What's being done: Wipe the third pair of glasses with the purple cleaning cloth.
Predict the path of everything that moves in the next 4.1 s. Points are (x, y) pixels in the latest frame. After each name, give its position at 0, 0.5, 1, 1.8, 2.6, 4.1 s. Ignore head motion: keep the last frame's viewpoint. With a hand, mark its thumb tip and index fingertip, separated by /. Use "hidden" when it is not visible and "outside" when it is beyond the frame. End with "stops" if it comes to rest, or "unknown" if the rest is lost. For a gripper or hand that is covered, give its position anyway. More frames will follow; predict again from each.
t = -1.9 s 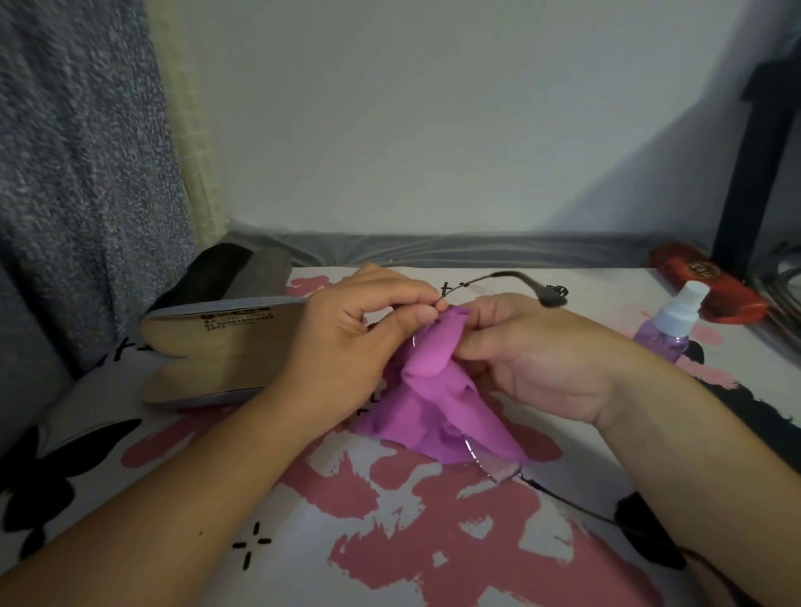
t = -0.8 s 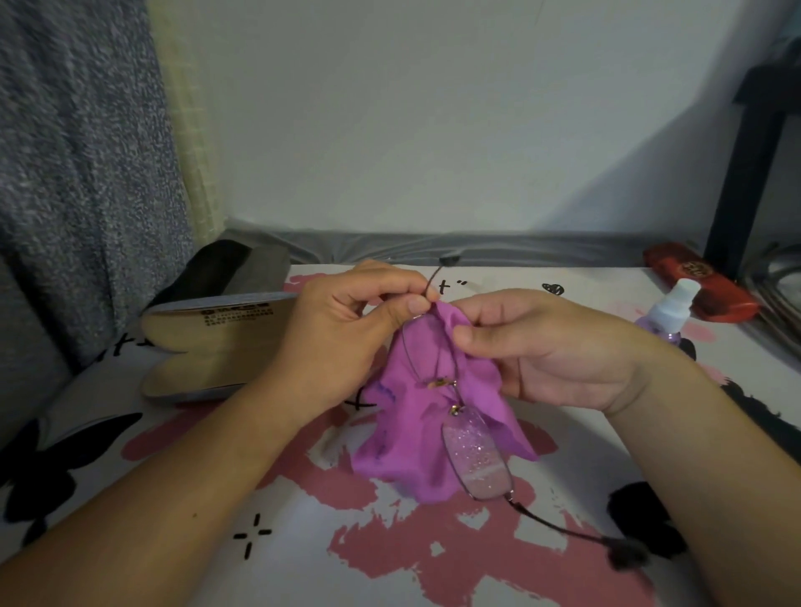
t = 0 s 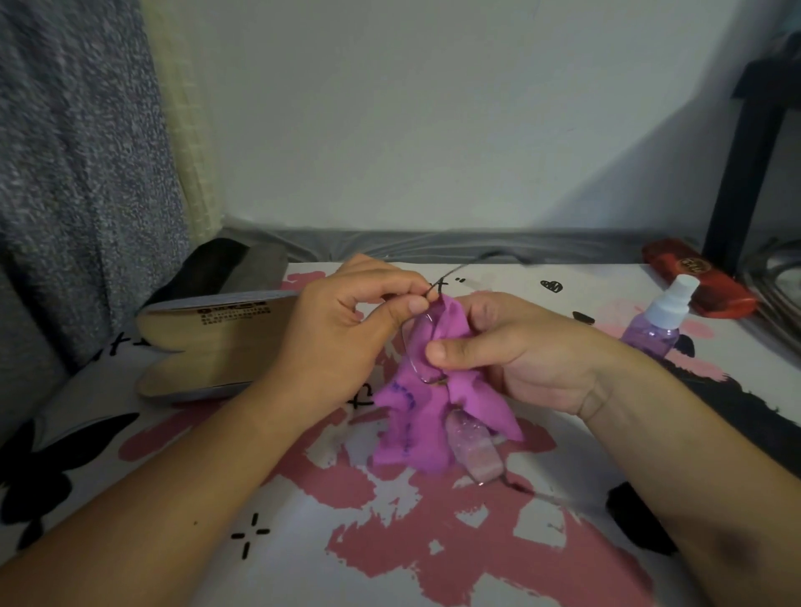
thin metal-framed glasses: (448, 398) (459, 430) (438, 375) (453, 369) (468, 398) (460, 404)
purple cleaning cloth: (438, 388) (436, 399) (455, 312) (449, 319) (454, 328) (518, 261)
left hand: (424, 300)/(436, 290) (430, 302)/(440, 288) (398, 277)/(414, 272) (421, 287)/(428, 304) (429, 314)/(425, 305) (434, 327)/(441, 328)
right hand: (425, 367)/(409, 353) (406, 340)/(397, 346) (460, 263)/(441, 284) (439, 275)/(434, 279) (429, 290)/(428, 299) (523, 210)/(537, 200)

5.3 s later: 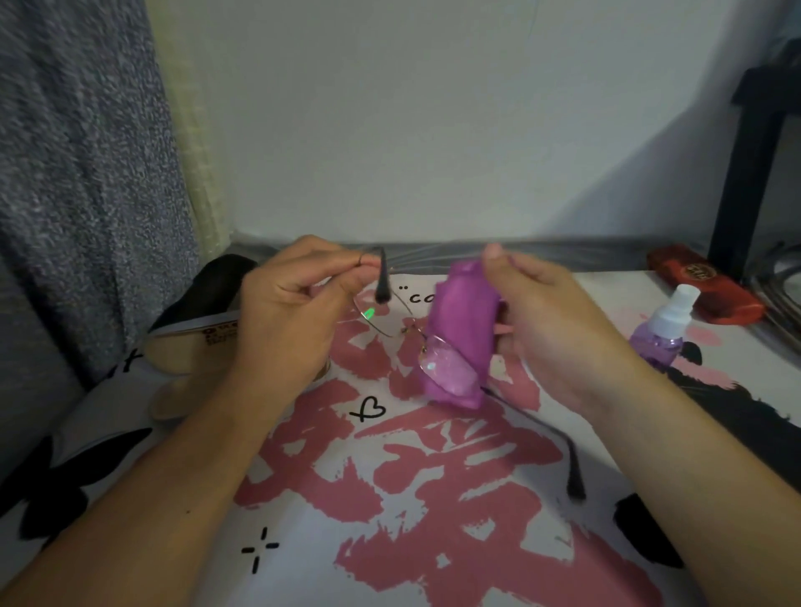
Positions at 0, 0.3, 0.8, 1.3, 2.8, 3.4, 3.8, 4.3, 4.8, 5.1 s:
thin metal-framed glasses: (418, 332) (404, 317) (401, 322) (402, 328) (408, 326) (403, 320) (416, 341) (402, 327) (405, 315) (396, 308)
purple cleaning cloth: (463, 332) (436, 364) (440, 392) (432, 393) (434, 392) (439, 389) (456, 419) (413, 384) (430, 358) (475, 317)
left hand: (370, 268)/(375, 246) (347, 253)/(344, 227) (353, 255)/(350, 228) (361, 263)/(363, 245) (362, 252)/(360, 241) (354, 250)/(352, 235) (378, 270)/(378, 258) (367, 261)/(369, 251) (355, 248)/(354, 239) (339, 245)/(336, 223)
right hand: (481, 245)/(448, 284) (443, 291)/(432, 320) (424, 372)/(420, 390) (435, 391)/(408, 359) (424, 347)/(404, 371) (436, 370)/(414, 367) (428, 393)/(432, 400) (422, 356)/(402, 359) (440, 306)/(416, 321) (486, 285)/(461, 285)

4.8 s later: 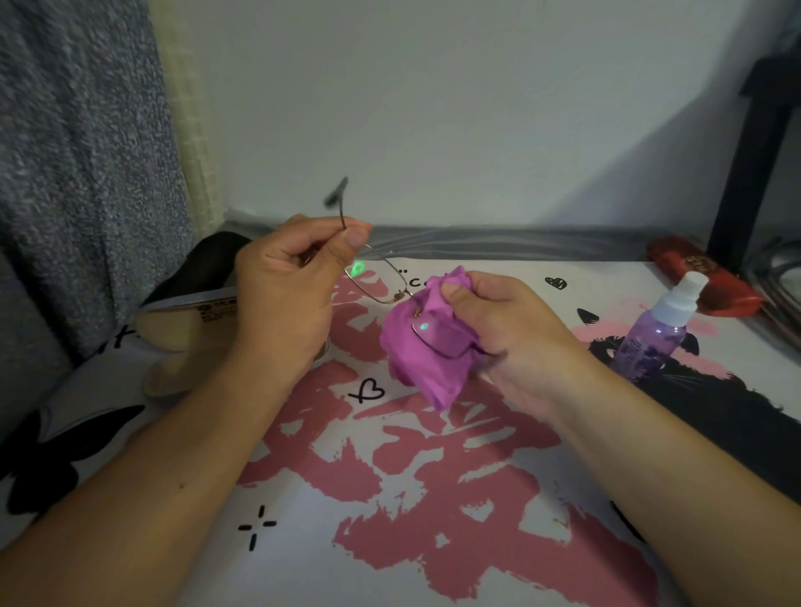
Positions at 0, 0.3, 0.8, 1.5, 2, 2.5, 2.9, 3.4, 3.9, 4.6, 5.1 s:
thin metal-framed glasses: (409, 295) (400, 288) (409, 299) (417, 298) (396, 289) (377, 274) (383, 283) (399, 294) (406, 309) (422, 312) (411, 317)
purple cleaning cloth: (432, 340) (478, 301) (454, 373) (466, 372) (455, 357) (450, 360) (456, 367) (457, 360) (436, 364) (451, 369) (447, 391)
left hand: (360, 225)/(359, 215) (343, 221)/(340, 198) (360, 232)/(362, 209) (386, 239)/(391, 226) (362, 223)/(371, 220) (335, 208)/(343, 206) (357, 227)/(368, 223) (357, 221)/(354, 200) (374, 235)/(377, 214) (377, 232)/(382, 216) (372, 239)/(371, 219)
right hand: (444, 288)/(419, 303) (490, 268)/(465, 268) (438, 361)/(430, 347) (445, 335)/(466, 355) (451, 342)/(439, 356) (475, 379)/(424, 355) (445, 352)/(440, 364) (432, 344)/(436, 358) (451, 385)/(405, 354) (409, 364)/(430, 365) (418, 387)/(420, 374)

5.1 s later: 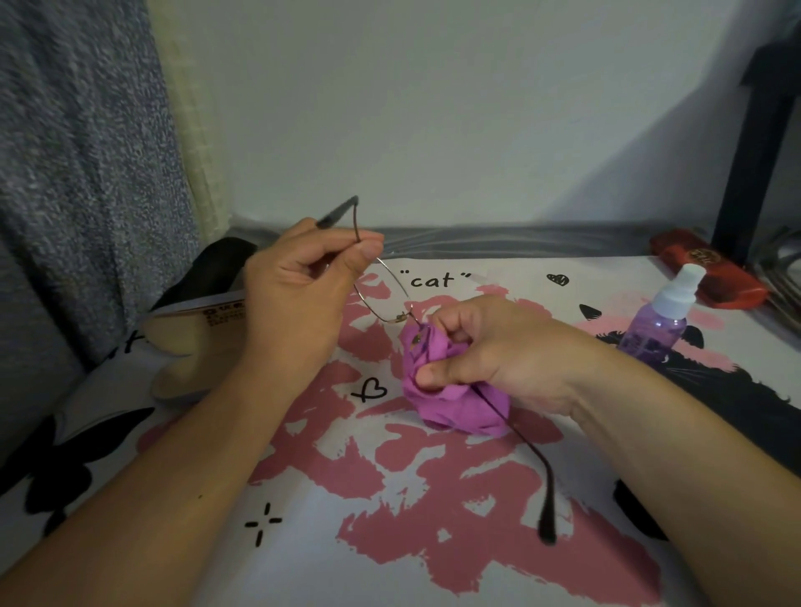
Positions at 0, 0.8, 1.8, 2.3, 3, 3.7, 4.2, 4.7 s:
thin metal-framed glasses: (411, 315) (406, 316) (408, 300) (392, 295) (415, 330) (430, 380) (448, 396) (431, 293)
purple cleaning cloth: (448, 388) (430, 382) (442, 361) (442, 358) (450, 382) (433, 373) (442, 380) (544, 266)
left hand: (371, 240)/(369, 221) (369, 235)/(368, 219) (360, 230)/(359, 220) (340, 221)/(337, 204) (381, 272)/(385, 265) (418, 298)/(427, 287) (441, 313)/(447, 299) (374, 253)/(379, 254)
right hand: (419, 385)/(420, 371) (399, 353)/(399, 360) (429, 308)/(424, 331) (428, 329)/(407, 331) (426, 378)/(415, 366) (426, 362)/(403, 356) (412, 368)/(398, 355) (549, 239)/(534, 230)

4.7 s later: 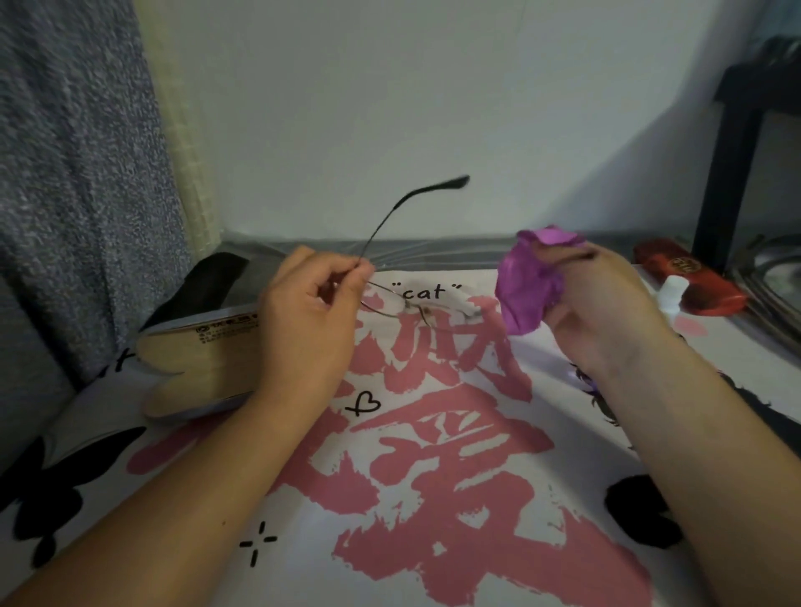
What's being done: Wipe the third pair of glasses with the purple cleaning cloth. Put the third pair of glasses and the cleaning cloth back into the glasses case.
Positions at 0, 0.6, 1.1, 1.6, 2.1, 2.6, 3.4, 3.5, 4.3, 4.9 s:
thin metal-framed glasses: (422, 307) (421, 315) (413, 326) stops
purple cleaning cloth: (531, 278) (549, 231) (456, 309) (469, 378) (334, 533) (368, 565) (444, 308) (440, 362) (427, 465) (445, 479)
left hand: (365, 268)/(370, 269) (407, 353)/(414, 355) (412, 275)/(430, 260) (425, 403)/(434, 365) (360, 396)/(414, 366) (421, 367)/(428, 330) (366, 275)/(376, 276) (373, 370)/(385, 365) (377, 429)/(375, 432) (412, 514)/(398, 516)
right hand: (535, 252)/(520, 243) (543, 202)/(532, 217) (444, 285)/(445, 228) (468, 334)/(456, 295) (471, 395)/(450, 299) (334, 489)/(347, 294) (553, 221)/(537, 241) (546, 320)/(530, 338) (466, 418)/(472, 432) (458, 533)/(454, 492)

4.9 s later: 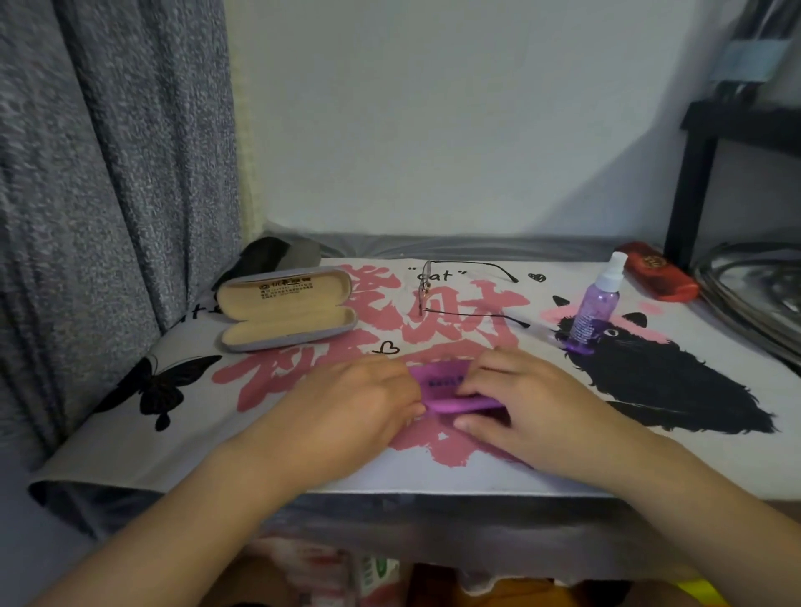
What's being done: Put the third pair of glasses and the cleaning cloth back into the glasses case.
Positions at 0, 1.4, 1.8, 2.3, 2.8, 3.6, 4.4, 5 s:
thin metal-framed glasses: (428, 288) (428, 288) (428, 288) (428, 288) (428, 288) (425, 284) (391, 294) (382, 334)
purple cleaning cloth: (448, 386) (448, 417) (441, 419) (276, 320) (292, 331) (333, 312) stops
left hand: (424, 404)/(413, 412) (372, 424)/(397, 425) (409, 410)/(396, 405) (239, 316)/(224, 313) (253, 333)/(245, 336) (414, 318)/(428, 304) (341, 277)/(338, 273) (316, 324)/(316, 302)
right hand: (456, 419)/(455, 403) (530, 412)/(500, 427) (478, 407)/(489, 402) (343, 296)/(346, 284) (368, 305)/(355, 304) (498, 296)/(487, 290) (462, 295)/(448, 294) (446, 329)/(438, 324)

